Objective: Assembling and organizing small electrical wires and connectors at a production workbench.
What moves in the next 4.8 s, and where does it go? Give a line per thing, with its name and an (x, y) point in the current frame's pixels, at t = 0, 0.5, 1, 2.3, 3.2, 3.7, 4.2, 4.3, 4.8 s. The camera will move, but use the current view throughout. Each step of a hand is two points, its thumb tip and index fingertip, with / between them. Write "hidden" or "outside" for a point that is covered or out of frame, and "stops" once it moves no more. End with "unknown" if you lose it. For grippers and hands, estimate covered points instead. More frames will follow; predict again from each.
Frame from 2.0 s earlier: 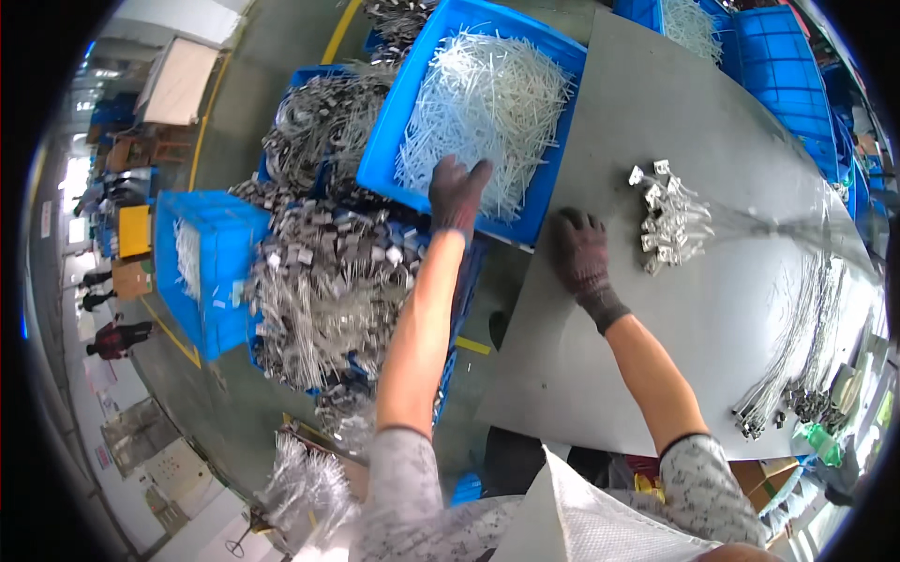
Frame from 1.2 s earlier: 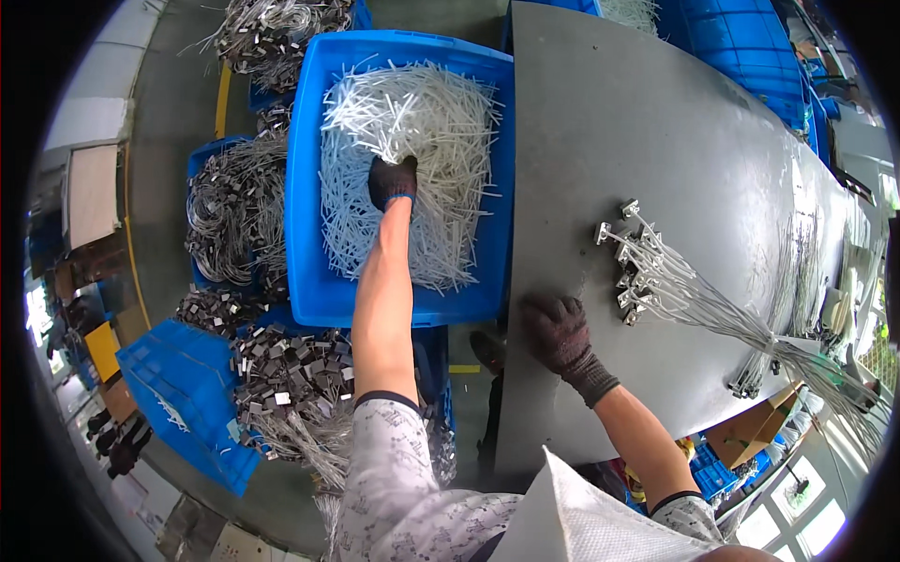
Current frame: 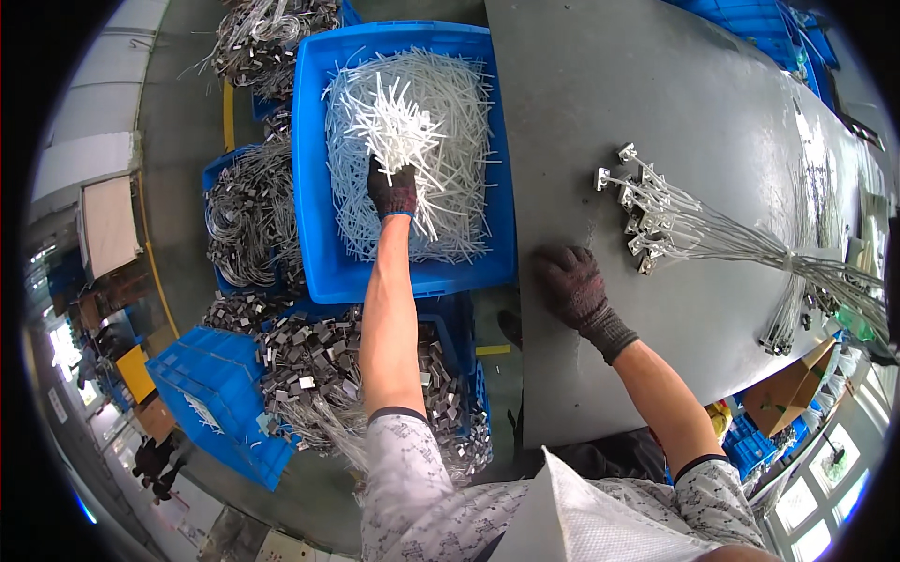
handful of short white sleeves: (397, 129) (388, 127) (355, 124) (711, 290) (734, 297) stops
short white sleeve: hidden hidden hidden (605, 307) (622, 317) (615, 303) (573, 348) (615, 371) (769, 351)
short white sleeve: hidden hidden hidden (589, 205) (519, 178) (523, 180) (753, 345) (766, 340) hidden
left hand: (405, 159)/(391, 146) (365, 147)/(363, 125) (346, 143)/(332, 128) (719, 306)/(690, 294) (606, 320)/(602, 327) (608, 322)/(601, 327) (593, 350)/(597, 353) (633, 372)/(635, 375) (762, 367)/(758, 363)
right hand: (547, 282)/(539, 263) (547, 283)/(540, 262) (546, 276)/(539, 260) (710, 406)/(710, 399) (549, 182)/(523, 160) (541, 177)/(539, 168) (737, 331)/(735, 328) (751, 327)/(751, 315) (776, 373)/(777, 364)

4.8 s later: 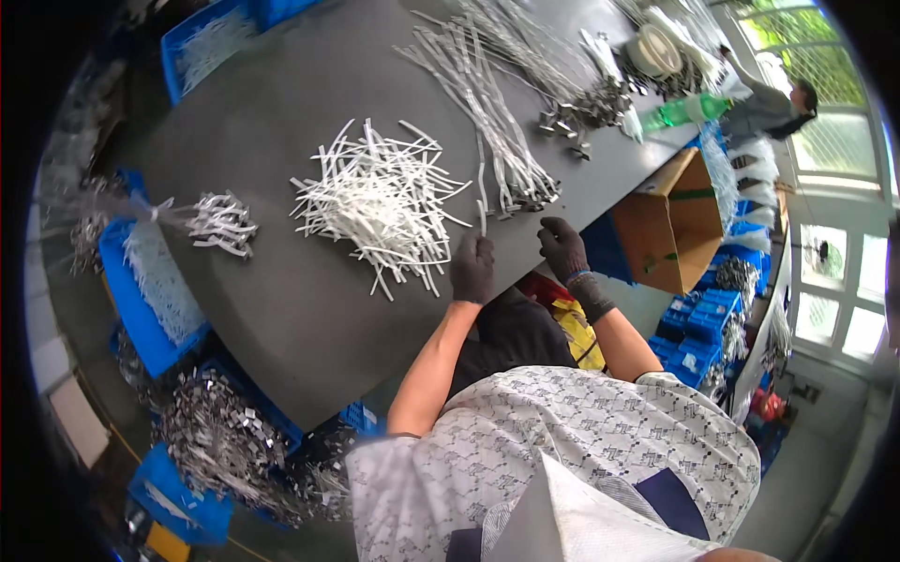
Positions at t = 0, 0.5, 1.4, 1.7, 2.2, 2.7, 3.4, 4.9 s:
short white sleeve: (482, 219) (477, 166) (446, 174) (486, 219) (513, 238) (521, 263) (414, 411) (551, 225)
thin wire with metal connector: hidden hidden (570, 145) (577, 162) (588, 188) (574, 249) (518, 287) (587, 230)
left hand: (486, 240)/(484, 240) (479, 180)/(473, 184) (459, 177)/(465, 185) (504, 221)/(503, 222) (530, 240)/(531, 234) (527, 280)/(526, 263) (441, 394)/(440, 391) (583, 235)/(578, 232)
right hand: (542, 232)/(542, 222) (584, 176)/(592, 164) (572, 151)/(571, 152) (591, 161)/(586, 160) (616, 266)/(614, 263) (598, 249)/(592, 244) (557, 244)/(549, 238) (614, 252)/(610, 247)

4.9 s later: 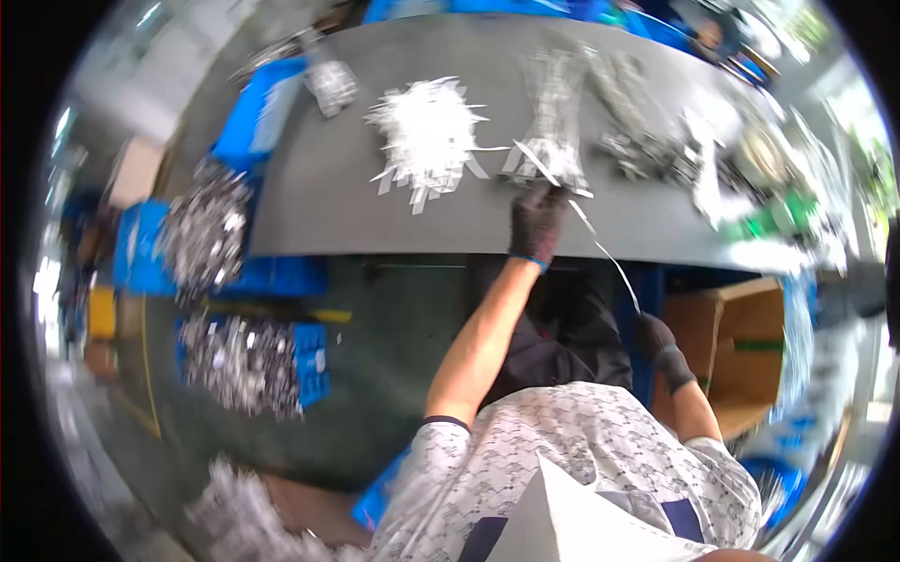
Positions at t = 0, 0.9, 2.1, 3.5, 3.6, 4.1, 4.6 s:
thin wire with metal connector: (599, 244) (570, 175) hidden hidden hidden hidden hidden
thin wire with metal connector: hidden hidden (654, 262) (627, 267) (627, 262) (615, 146) hidden
short white sleeve: hidden hidden hidden (594, 164) (601, 171) (625, 208) hidden
left hand: (566, 189)/(568, 195) (580, 210)/(574, 219) (511, 140)/(498, 128) (597, 172)/(597, 172) (608, 181)/(609, 184) (634, 241)/(623, 245) (554, 157)/(543, 161)
right hand: (632, 324)/(631, 320) (623, 225)/(618, 221) (640, 345)/(643, 337) (642, 364)/(642, 362) (642, 363)/(642, 360) (634, 253)/(634, 242) (636, 173)/(644, 169)

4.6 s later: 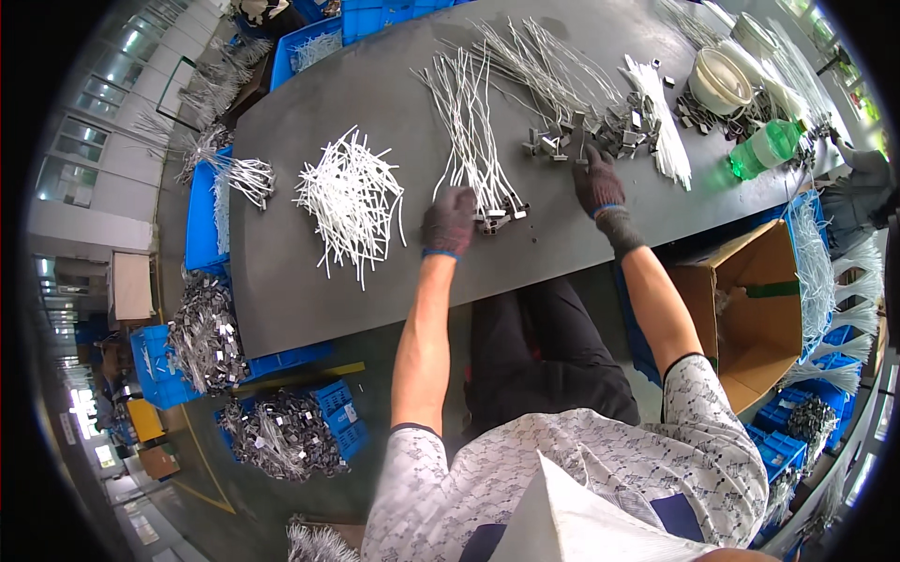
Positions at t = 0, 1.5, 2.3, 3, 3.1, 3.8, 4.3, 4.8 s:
thin wire with metal connector: (582, 138) (569, 267) (528, 134) (519, 155) stops
short white sleeve: hidden (500, 197) (547, 196) (540, 182) stops
thin wire with metal connector: hidden hidden hidden (564, 135) (567, 140) (631, 286) (625, 277) (584, 242)
left hand: (468, 192)/(462, 195) (486, 181)/(491, 186) (558, 232)/(555, 237) (389, 228)/(386, 231) (387, 227)/(383, 231) (391, 224)/(382, 221) (399, 224)/(392, 226) (448, 202)/(448, 203)
right hand: (576, 164)/(585, 153) (633, 348)/(631, 345) (557, 226)/(561, 206) (586, 185)/(599, 181) (584, 202)/(586, 201) (649, 392)/(648, 390) (638, 382)/(640, 382) (623, 339)/(622, 332)

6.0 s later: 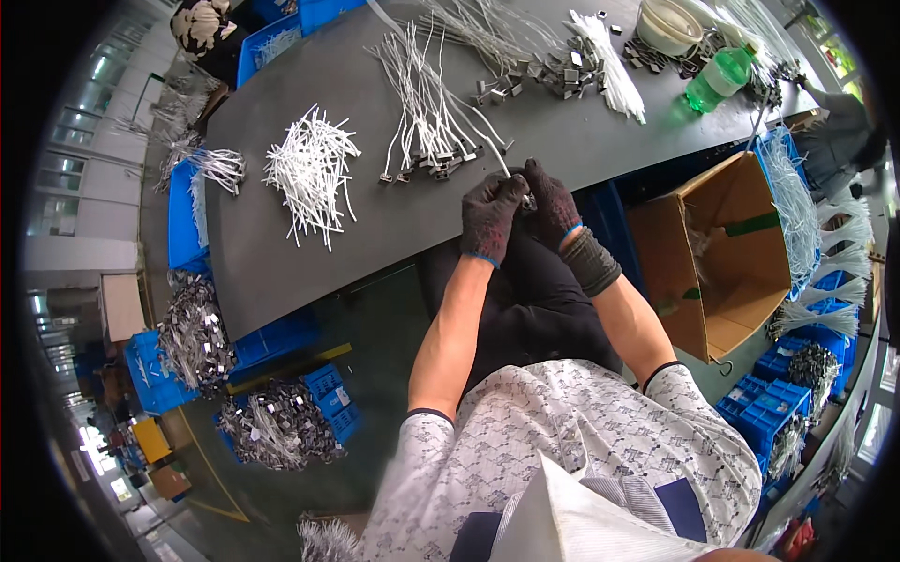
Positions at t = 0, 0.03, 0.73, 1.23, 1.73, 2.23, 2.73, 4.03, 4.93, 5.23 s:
bundle of white-sleeved wires with connectors: (425, 108) (425, 108) (416, 98) (440, 127) (385, 115) (340, 107) (334, 116) (374, 119) (402, 119) (400, 120)
white tie strip: hidden hidden hidden hidden hidden hidden hidden (380, 156) (421, 125) (419, 115)
left hand: (520, 176)/(523, 180) (519, 179)/(522, 183) (406, 147)/(392, 150) (454, 163)/(446, 154) (392, 81)/(399, 86) (351, 70)/(342, 76) (327, 70)/(328, 81) (399, 100)/(403, 123) (393, 129)/(384, 134) (370, 88)/(381, 92)
right hand: (515, 200)/(520, 164) (511, 201)/(517, 161) (441, 111)/(464, 104) (435, 143)/(455, 137) (430, 165)/(442, 154) (566, 145)/(574, 135) (626, 121)/(632, 121) (381, 214)/(385, 201) (458, 143)/(448, 138) (447, 120)/(439, 115)

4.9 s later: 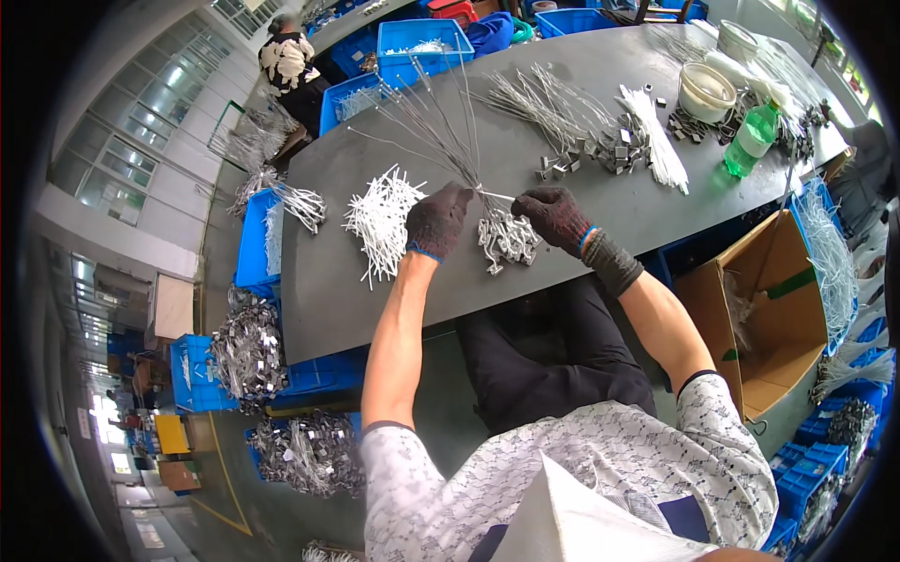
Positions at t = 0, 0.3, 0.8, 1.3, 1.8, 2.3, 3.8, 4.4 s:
bundle of white-sleeved wires with connectors: (478, 188) (475, 189) (471, 182) (472, 184) (471, 182) (484, 177) (486, 178) (361, 258)
white tie strip: (494, 195) (492, 186) (476, 185) (478, 186) (477, 176) (488, 185) (484, 176) (420, 276)
left hand: (470, 196)/(462, 200) (451, 158)/(461, 163) (478, 151)/(479, 156) (463, 155)/(467, 159) (459, 172)/(463, 178) (477, 156)/(482, 160) (462, 183)/(469, 197) (313, 214)/(354, 209)
right hand: (524, 212)/(516, 208) (515, 192)/(509, 188) (488, 166)/(483, 163) (490, 168)/(477, 179) (498, 174)/(496, 175) (493, 148)/(488, 138) (501, 175)/(506, 171) (629, 272)/(627, 268)

